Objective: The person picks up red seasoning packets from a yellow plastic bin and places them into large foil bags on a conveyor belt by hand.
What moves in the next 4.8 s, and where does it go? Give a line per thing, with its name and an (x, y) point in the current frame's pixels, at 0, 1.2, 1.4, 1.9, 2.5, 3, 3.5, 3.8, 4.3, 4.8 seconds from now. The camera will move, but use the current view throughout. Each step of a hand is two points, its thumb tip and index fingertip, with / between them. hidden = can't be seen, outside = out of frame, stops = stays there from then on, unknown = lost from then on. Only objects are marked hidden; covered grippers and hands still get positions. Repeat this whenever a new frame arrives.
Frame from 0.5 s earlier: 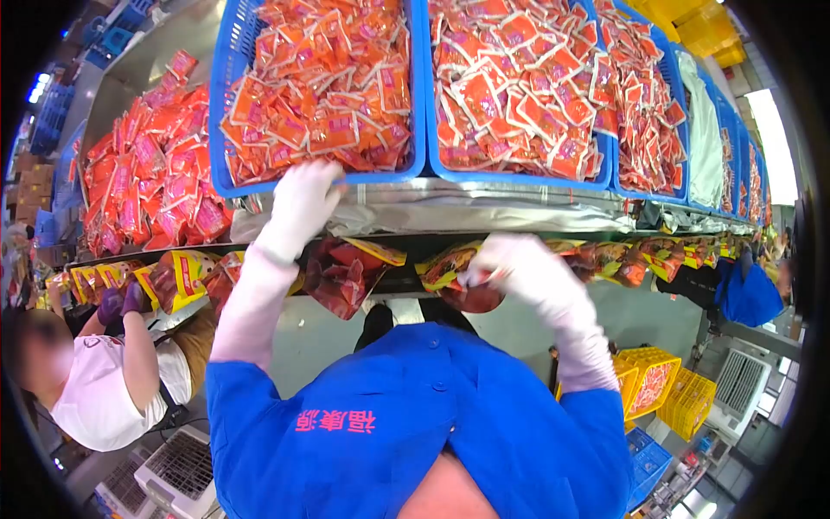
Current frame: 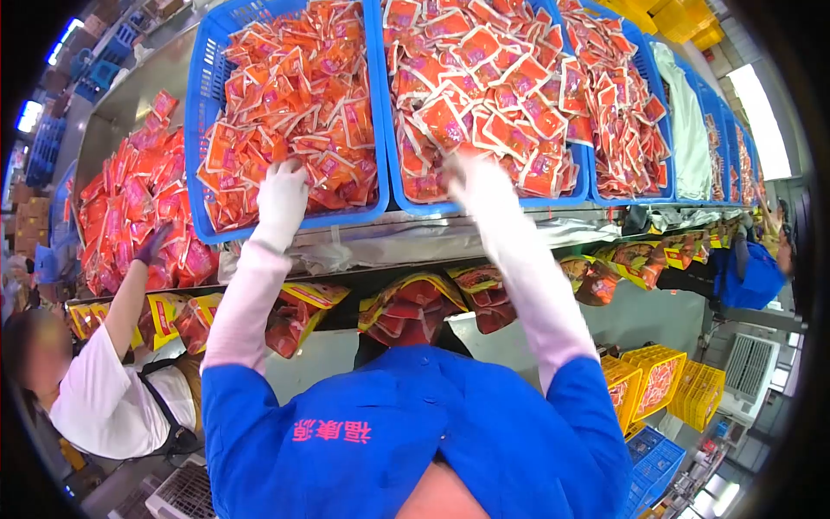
orange-red seasoning packet: hidden (298, 156) (296, 194) (367, 311) hidden hidden hidden hidden hidden hidden
red seasoning packet with white edges: hidden hidden hidden hidden (472, 138) (506, 198) (344, 326) hidden hidden hidden
red seasoning packet with white edges: hidden hidden hidden hidden hidden hidden hidden (506, 139) (485, 160) (382, 334)
left hand: (301, 176)/(303, 170) (310, 170)/(304, 166) (290, 200)/(297, 190) (363, 326)/(360, 321) (327, 236)/(324, 235) (331, 169)/(329, 164) (323, 337)/(330, 330) (361, 320)/(357, 312) (340, 185)/(342, 173) (363, 338)/(368, 327)
right hand: (451, 182)/(450, 168) (420, 321)/(418, 310) (470, 168)/(474, 156) (462, 144)/(470, 143) (467, 156)/(478, 139) (506, 185)/(501, 171) (347, 337)/(358, 332) (352, 348)/(351, 347) (479, 176)/(472, 155) (388, 327)/(393, 321)

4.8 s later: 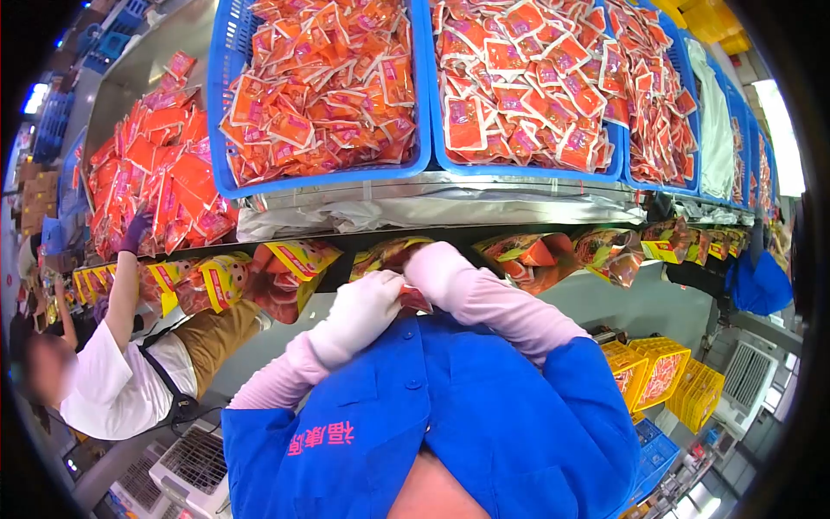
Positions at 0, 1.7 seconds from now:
left hand: (395, 300)/(401, 288) (401, 281)/(400, 272)
right hand: (418, 290)/(423, 284) (456, 240)/(461, 238)

